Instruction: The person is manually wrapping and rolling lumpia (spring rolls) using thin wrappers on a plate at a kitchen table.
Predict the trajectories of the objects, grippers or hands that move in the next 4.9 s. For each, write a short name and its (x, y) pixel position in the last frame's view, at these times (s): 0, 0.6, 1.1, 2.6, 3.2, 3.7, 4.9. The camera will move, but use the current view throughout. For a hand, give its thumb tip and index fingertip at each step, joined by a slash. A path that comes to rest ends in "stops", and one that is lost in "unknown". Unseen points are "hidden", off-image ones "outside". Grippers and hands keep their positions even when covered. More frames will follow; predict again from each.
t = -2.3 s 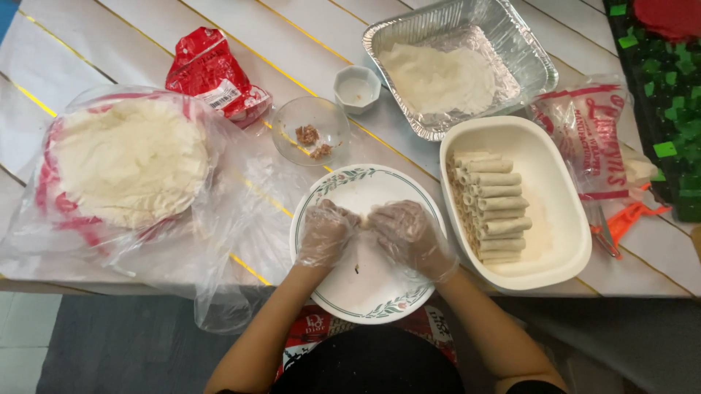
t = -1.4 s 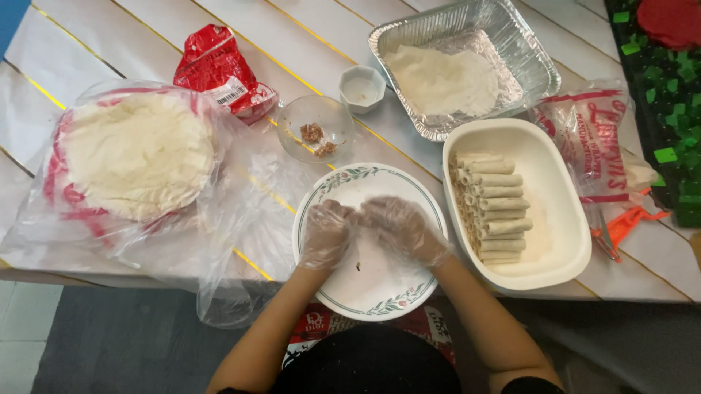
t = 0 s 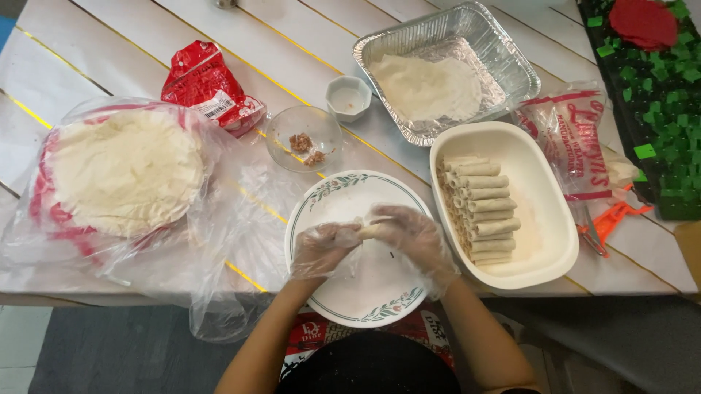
rolled lumpia: (368, 231) (374, 230) (377, 235) (382, 244) (380, 245) (378, 249) (382, 252)
left hand: (363, 239)/(357, 229) (373, 246)/(362, 235) (361, 257)/(360, 246) (379, 262)/(364, 263) (378, 262)/(365, 263) (366, 260)/(360, 267) (362, 268)/(363, 258)
right hand: (370, 232)/(375, 216) (367, 251)/(375, 230) (376, 252)/(384, 251) (379, 254)/(382, 248) (388, 250)/(390, 250) (380, 259)/(383, 254) (401, 277)/(398, 258)

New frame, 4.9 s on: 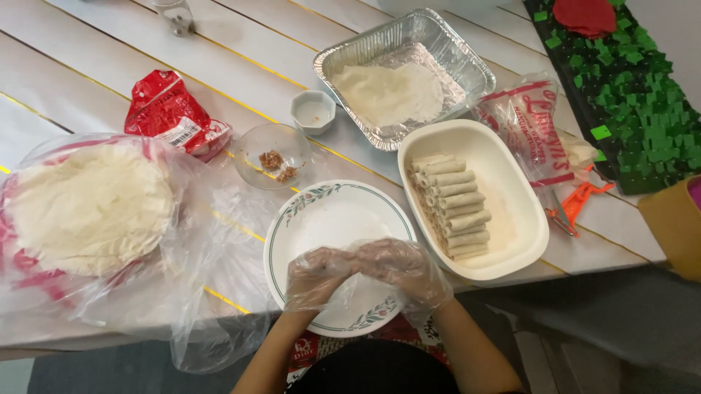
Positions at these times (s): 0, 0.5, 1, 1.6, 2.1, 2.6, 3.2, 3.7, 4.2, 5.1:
rolled lumpia: (355, 259) (348, 262) (354, 256) (368, 256) (413, 237) (471, 164) hidden hidden hidden hidden
thin lumpia wrapper: (396, 94) (396, 94) (396, 94) (396, 94) (396, 94) (396, 94) (396, 94) (396, 94) (396, 94) (410, 69)
left hand: (341, 277)/(341, 268) (323, 275)/(327, 265) (348, 271)/(345, 257) (360, 265)/(357, 247) (393, 252)/(388, 242) (378, 182)/(383, 157) (273, 161)/(256, 139) (235, 160)/(219, 158) (227, 162)/(200, 162) (238, 161)/(212, 143)
right hand: (372, 282)/(365, 264) (357, 270)/(353, 261) (361, 268)/(357, 252) (371, 268)/(368, 247) (418, 248)/(418, 240) (459, 173)/(457, 162) (477, 169)/(474, 164) unknown

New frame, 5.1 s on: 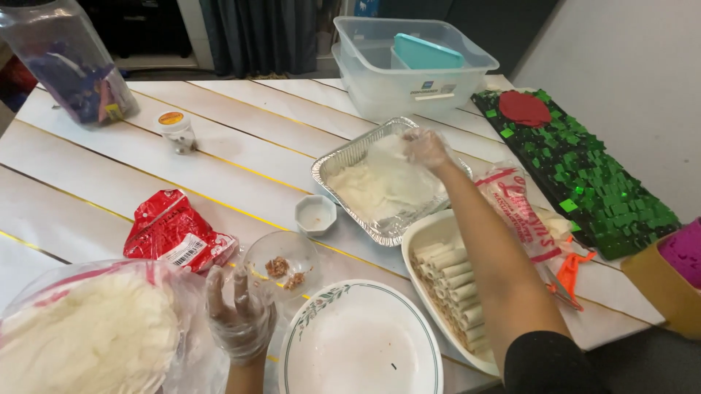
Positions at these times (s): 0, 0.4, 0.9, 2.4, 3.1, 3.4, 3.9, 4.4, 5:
thin lumpia wrapper: (401, 170) (421, 188) (388, 374) (365, 351) (351, 347) (351, 348) (353, 354) (350, 351) (339, 364)
left hand: (259, 283)/(239, 271) (257, 284)/(222, 259) (373, 367)/(362, 297) outside/(332, 381) (305, 335)/(297, 332) (301, 335)/(297, 319) (302, 342)/(295, 325) (265, 314)/(257, 300) (201, 262)/(180, 258)
right hand: (408, 149)/(400, 142) (390, 161)/(394, 165) (385, 339)/(377, 326) (419, 355)/(397, 343) (353, 304)/(353, 297) (354, 296)/(352, 288) (356, 304)/(352, 295) (351, 289)/(347, 287) (268, 264)/(271, 261)

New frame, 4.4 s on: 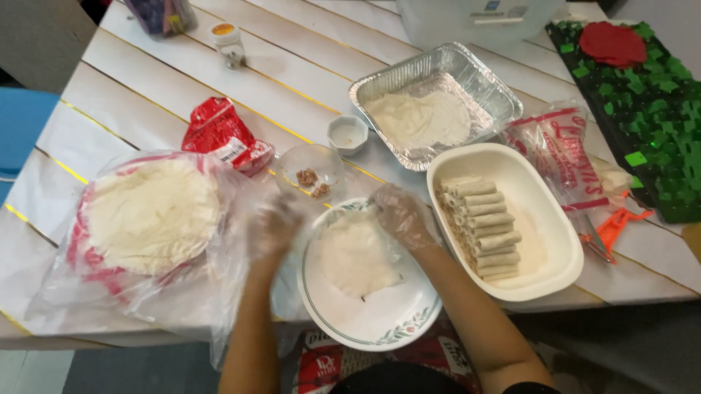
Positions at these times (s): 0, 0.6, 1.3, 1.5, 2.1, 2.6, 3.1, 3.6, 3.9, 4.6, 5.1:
thin lumpia wrapper: (359, 254) (347, 260) (347, 260) (347, 260) (359, 254) (361, 246) (365, 248) (359, 241) (357, 243) (364, 245) (360, 239)
lump of brown meat filling: (307, 177) hidden hidden hidden (363, 266) (368, 265) (372, 264) hidden hidden hidden hidden
left hand: (288, 209)/(283, 196) (237, 153)/(219, 146) (238, 160)/(231, 160) (226, 180)/(206, 165) (333, 270)/(335, 261) (359, 269)/(351, 259) (352, 264)/(345, 252) (355, 269)/(353, 258) (367, 267)/(362, 254) (369, 264)/(364, 247) (360, 269)/(357, 255)
right hand: (370, 205)/(367, 203) (300, 177)/(302, 175) (292, 171)/(288, 169) (339, 178)/(338, 169) (364, 276)/(355, 263) (393, 276)/(377, 262) (390, 260)/(388, 251) (372, 270)/(369, 262) (375, 267)/(373, 260) stops

